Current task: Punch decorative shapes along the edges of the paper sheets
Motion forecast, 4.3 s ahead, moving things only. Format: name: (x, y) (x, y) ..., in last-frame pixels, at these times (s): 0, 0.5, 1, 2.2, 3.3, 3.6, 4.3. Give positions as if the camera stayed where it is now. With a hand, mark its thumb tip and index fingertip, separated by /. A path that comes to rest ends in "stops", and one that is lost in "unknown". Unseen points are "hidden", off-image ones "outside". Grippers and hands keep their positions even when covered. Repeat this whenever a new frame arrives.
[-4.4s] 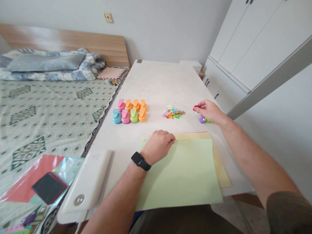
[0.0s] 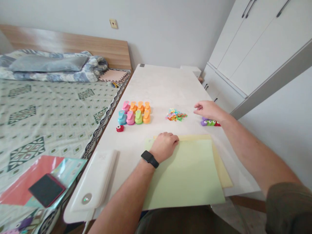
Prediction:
small purple craft punch: (204, 120) (205, 119) (201, 119) (200, 137) (198, 139) stops
right hand: (195, 112)/(195, 109) (207, 118)/(206, 117) (203, 121)/(203, 119) (200, 142)/(195, 135) (199, 145)/(193, 138) (199, 145)/(193, 138) (199, 145)/(195, 140)

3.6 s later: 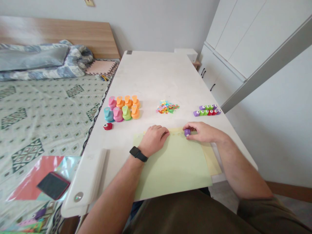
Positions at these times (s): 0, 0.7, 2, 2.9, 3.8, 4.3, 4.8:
small purple craft punch: (187, 133) (187, 132) (186, 131) (188, 131) (188, 127) (188, 121) (188, 120)
right hand: (189, 138)/(183, 131) (189, 138)/(185, 133) (187, 136)/(184, 133) (189, 136)/(184, 133) (188, 132)/(185, 128) (187, 123)/(185, 121) (187, 120)/(185, 121)

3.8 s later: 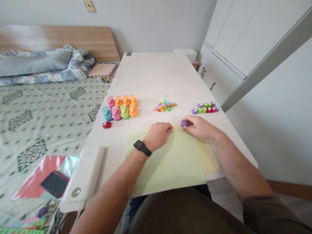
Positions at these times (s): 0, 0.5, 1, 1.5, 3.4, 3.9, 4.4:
small purple craft punch: (185, 124) (185, 118) (185, 117) (182, 117) (112, 123) stops
left hand: (171, 130)/(172, 131) (171, 135)/(172, 136) (171, 137)/(172, 136) (171, 139)/(172, 136) unknown
right hand: (185, 129)/(182, 125) (184, 120)/(182, 118) (183, 117)/(182, 118) (180, 116)/(180, 118) (110, 126)/(111, 122) (108, 126)/(111, 121) (122, 120)/(124, 115)

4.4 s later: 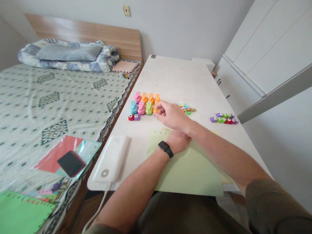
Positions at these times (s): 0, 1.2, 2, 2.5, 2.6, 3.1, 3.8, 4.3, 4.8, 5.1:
small purple craft punch: (218, 115) (218, 115) (218, 113) (208, 123) (207, 124) (209, 129) (207, 128) stops
right hand: (155, 114)/(156, 111) (228, 108)/(230, 106) (221, 111)/(221, 112) (211, 123)/(210, 122) (210, 126)/(210, 124) (210, 133)/(206, 126) (208, 132)/(206, 126) stops

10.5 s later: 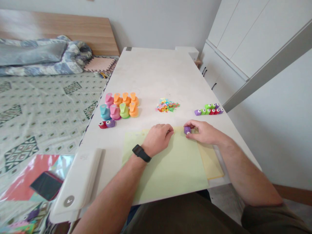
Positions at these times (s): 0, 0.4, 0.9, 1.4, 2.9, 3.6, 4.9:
small purple craft punch: (187, 130) (187, 130) (188, 130) (188, 131) (187, 130) (187, 131) (192, 118)
left hand: (172, 132)/(172, 134) (172, 132)/(173, 134) (172, 132)/(172, 134) (172, 132)/(173, 134) (192, 140)/(187, 129) (193, 139)/(187, 131) (178, 137)/(178, 138)
right hand: (188, 136)/(185, 129) (188, 136)/(184, 129) (189, 136)/(185, 129) (188, 136)/(185, 130) (187, 136)/(185, 133) (187, 136)/(185, 133) (194, 113)/(189, 120)

